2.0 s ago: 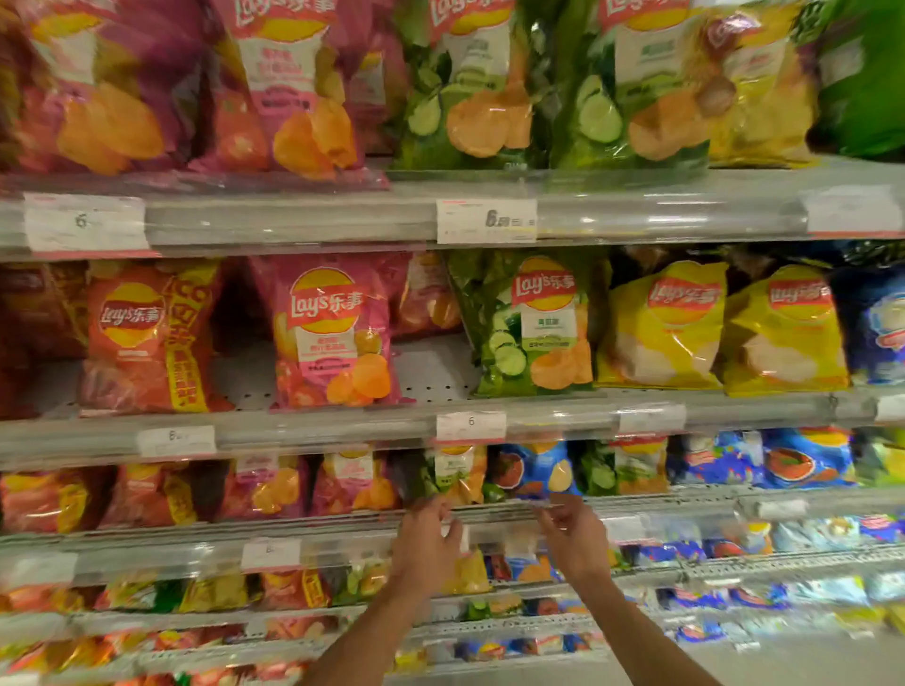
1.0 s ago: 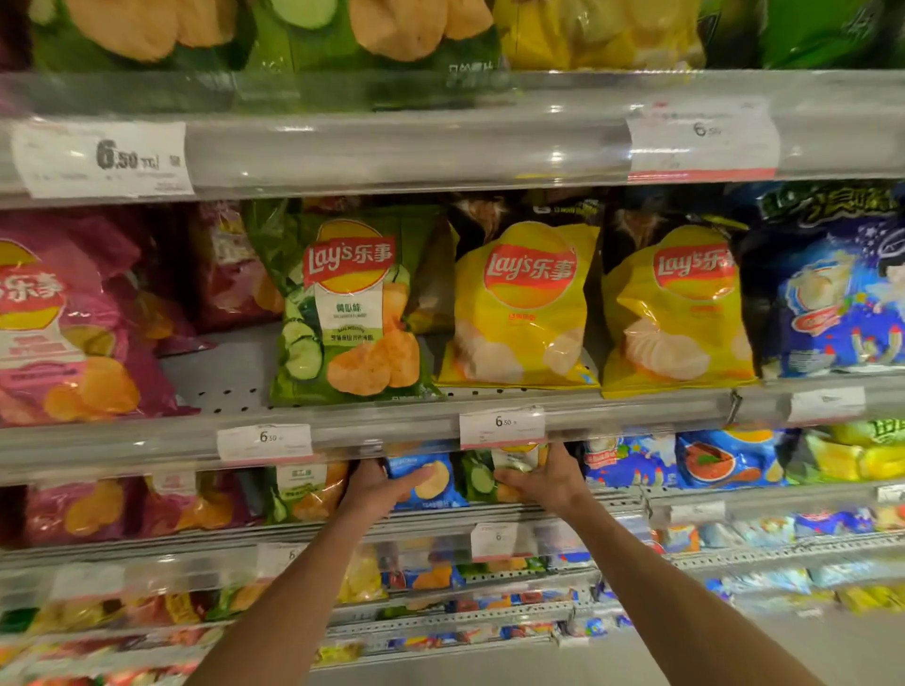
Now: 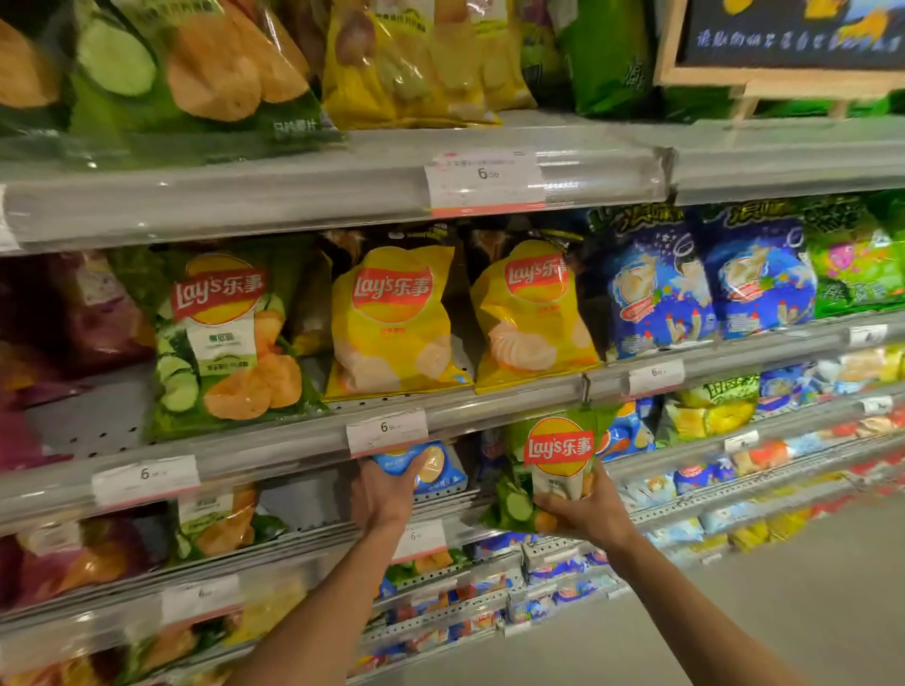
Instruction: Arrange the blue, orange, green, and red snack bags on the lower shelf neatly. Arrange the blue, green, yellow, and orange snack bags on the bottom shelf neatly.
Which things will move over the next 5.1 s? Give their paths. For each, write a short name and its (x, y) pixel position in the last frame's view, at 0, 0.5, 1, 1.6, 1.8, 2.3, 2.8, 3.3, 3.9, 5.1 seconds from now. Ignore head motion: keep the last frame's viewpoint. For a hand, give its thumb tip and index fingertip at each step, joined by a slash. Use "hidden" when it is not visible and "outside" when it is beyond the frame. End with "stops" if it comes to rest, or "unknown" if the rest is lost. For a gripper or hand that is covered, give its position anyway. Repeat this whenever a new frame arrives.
blue Lay's chip bag: (421, 467) (440, 459) (432, 466) (445, 465) stops
green cucumber Lay's chip bag: (552, 470) (574, 491) (512, 510) (332, 493) stops
dark blue Lonely God angel snack bag: (536, 443) (536, 443) (536, 443) (536, 443) (536, 443) (536, 443) (536, 443) (536, 443) (539, 446) (607, 418)
blue Lay's chip bag with black top: (626, 430) (626, 430) (626, 430) (626, 430) (626, 430) (626, 430) (626, 430) (626, 430) (605, 431) (698, 468)
left hand: (427, 453)/(385, 461) (462, 467)/(406, 462) (441, 508)/(402, 474) (250, 584)/(231, 540) (246, 587)/(230, 537) (251, 577)/(232, 542) (396, 555)/(389, 536) (547, 471)/(504, 454) (546, 434)/(497, 432) (603, 426)/(579, 434)
right hand: (535, 503)/(558, 469) (563, 532)/(582, 489) (503, 559)/(525, 505) (322, 496)/(354, 453) (323, 492)/(354, 454) (313, 513)/(361, 465) (470, 517)/(479, 504) (643, 446)/(663, 431) (600, 432)/(610, 408) (706, 504)/(709, 470)

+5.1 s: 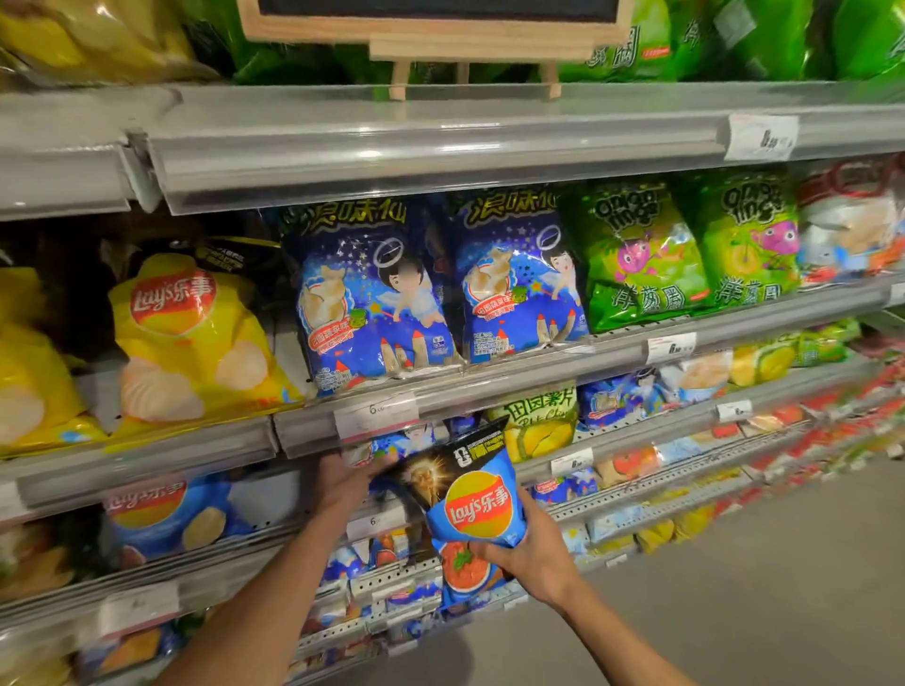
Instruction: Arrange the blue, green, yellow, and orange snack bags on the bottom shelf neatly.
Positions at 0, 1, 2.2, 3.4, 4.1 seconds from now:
dark blue Lonely God angel snack bag: (403, 446) hidden (428, 456) stops
blue Lay's chip bag with black top: (470, 509) (416, 502) (298, 487) (307, 491) (307, 491)
left hand: (393, 457)/(370, 465) (298, 531)/(292, 513) (258, 553)/(246, 519) (550, 422)/(522, 395) (545, 428)/(511, 410)
right hand: (474, 552)/(490, 508) (402, 540)/(430, 501) (288, 520)/(320, 482) (609, 403)/(627, 376) (611, 413)/(620, 385)

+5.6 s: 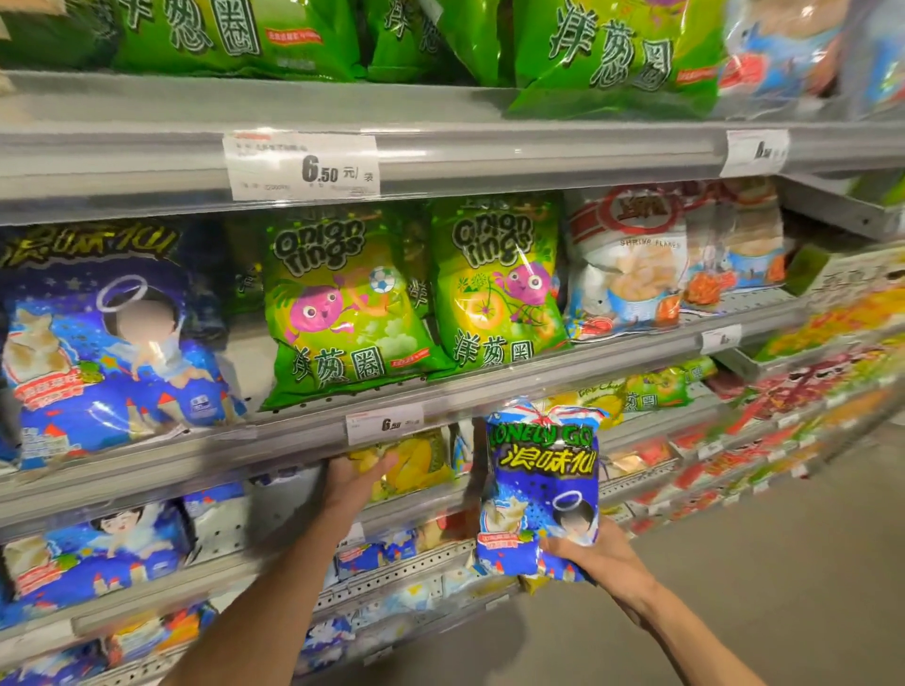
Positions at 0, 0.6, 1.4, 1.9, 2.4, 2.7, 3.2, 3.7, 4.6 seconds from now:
dark blue Lonely God angel snack bag: (540, 491) (347, 546) (248, 515) (256, 511) stops
white and blue shrimp flakes bag: (500, 436) (500, 436) (500, 436) (500, 436) (500, 436) (500, 436) (503, 433) (497, 433) (588, 408)
green-yellow durian potato chip bag: (594, 400) (594, 400) (594, 400) (594, 400) (594, 400) (594, 400) (583, 411) (589, 408) (720, 405)
left hand: (399, 457)/(376, 461) (234, 592)/(234, 569) (200, 635)/(178, 559) (246, 606)/(193, 564) (455, 541)/(436, 526) (523, 490)/(501, 478) (526, 429)/(486, 409) (513, 432)/(478, 410) (604, 392)/(570, 412)
right hand: (538, 549)/(544, 522) (362, 593)/(366, 558) (244, 522)/(263, 478) (304, 529)/(327, 490) (525, 481)/(534, 470) (601, 433)/(621, 423) (584, 409)/(591, 392) (591, 405)/(599, 384) (716, 431)/(727, 407)

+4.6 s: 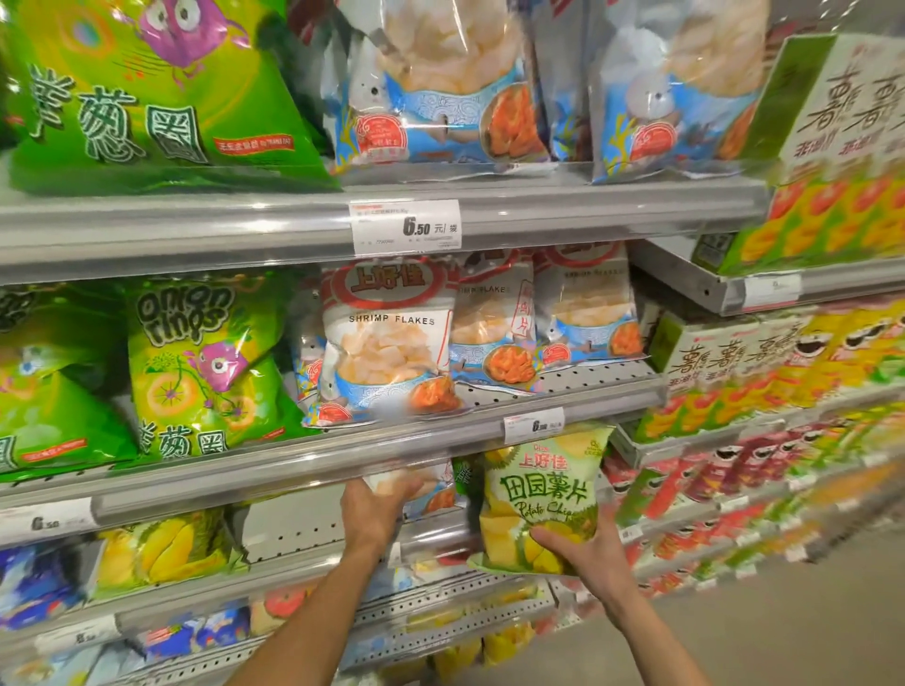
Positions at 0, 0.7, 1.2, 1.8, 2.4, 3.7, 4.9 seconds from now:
white and blue shrimp flakes bag: (414, 489) (366, 519) (416, 481) stops
green-yellow durian potato chip bag: (540, 502) (442, 559) (282, 541) (286, 520) (287, 496) stops
orange-red tomato snack bag: (280, 607) (280, 607) (280, 607) (280, 607) (280, 607) (298, 589) (378, 573)
light blue corn stick bag: hidden hidden hidden hidden hidden (368, 570) (484, 587)
left hand: (422, 473)/(381, 495) (368, 540)/(357, 516) (213, 642)/(200, 593) (214, 633)/(202, 566) (230, 655)/(210, 583) (311, 582)/(281, 573) (379, 555)/(352, 570)
right hand: (531, 535)/(561, 503) (443, 613)/(467, 564) (277, 552)/(311, 510) (281, 524)/(319, 498) (310, 573)/(343, 538) (344, 569)/(382, 551) (466, 621)/(490, 598)

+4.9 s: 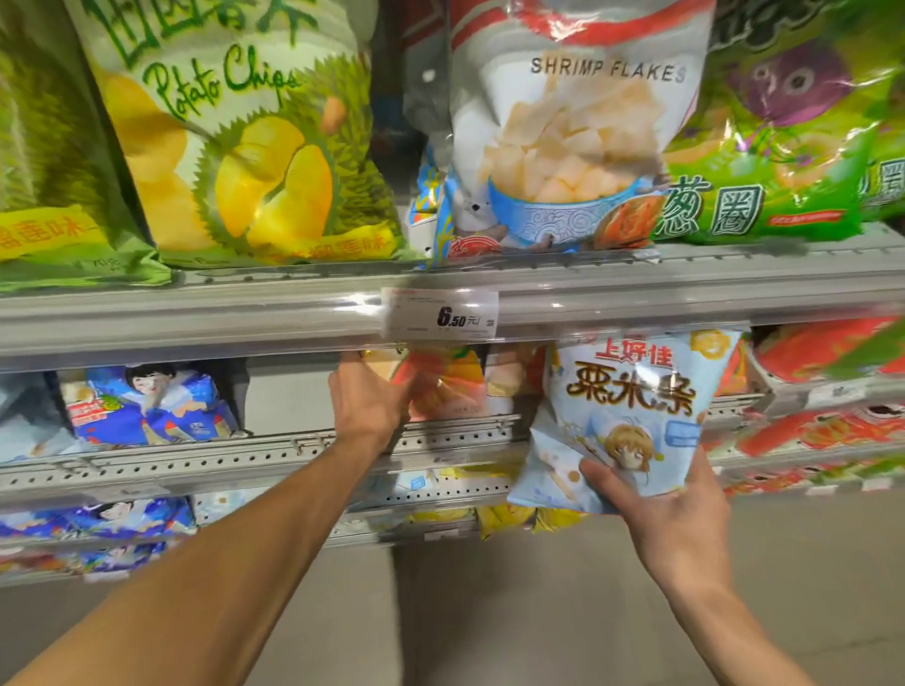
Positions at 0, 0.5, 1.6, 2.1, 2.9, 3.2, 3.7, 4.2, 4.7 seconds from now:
orange-red tomato snack bag: (431, 382) (415, 389) (486, 381) stops
light blue corn stick bag: (622, 420) (521, 429) (328, 397) (348, 393) stops
light blue corn stick bag: (28, 421) (28, 421) (28, 421) (28, 421) outside outside outside (14, 419) (157, 401)
dark blue Lonely God angel snack bag: (149, 405) (149, 405) (149, 405) (149, 405) (139, 406) (165, 402) (126, 406) (162, 441) (287, 452)
left hand: (435, 357)/(391, 369) (408, 420)/(383, 379) (92, 548)/(99, 474) (73, 536)/(77, 456) outside outside outside outside (135, 391)/(112, 358)
right hand: (583, 468)/(628, 440) (483, 485)/(530, 446) (280, 396)/(341, 365) (278, 441)/(350, 384) (70, 418)/(165, 367) (111, 403)/(186, 374) (96, 400)/(150, 376) (117, 461)/(186, 430) (243, 501)/(297, 467)

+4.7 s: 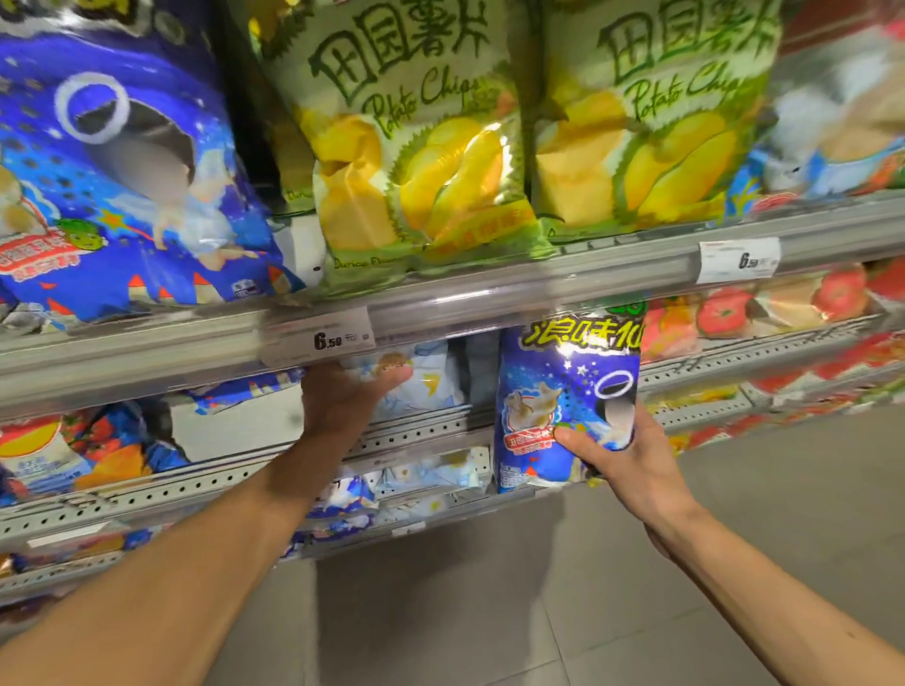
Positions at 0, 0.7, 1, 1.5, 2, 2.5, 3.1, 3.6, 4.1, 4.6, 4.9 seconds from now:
dark blue Lonely God angel snack bag: (568, 396) (357, 454) (195, 477) (170, 440) (179, 424) (190, 426) (169, 428) stops
dark blue Lonely God angel snack bag: outside outside outside outside outside outside outside outside outside outside (1, 472)
blue Lay's chip bag with white label: (71, 453) (71, 453) (71, 453) (71, 453) (71, 453) (71, 453) (71, 453) (48, 457) (99, 447) (47, 457) (103, 485)
left hand: (410, 367)/(363, 345) (260, 445)/(257, 438) (71, 535)/(74, 488) (89, 561)/(73, 489) (96, 563)/(73, 485) (97, 565)/(74, 489) outside outside outside outside outside
right hand: (557, 435)/(573, 409) (355, 496)/(402, 446) (210, 503)/(265, 450) (196, 424)/(252, 381) (204, 392)/(255, 394) (219, 426)/(277, 384) (221, 498)/(260, 470) outside/(78, 425) (39, 461)/(113, 404) outside/(53, 420) (51, 534)/(96, 481)

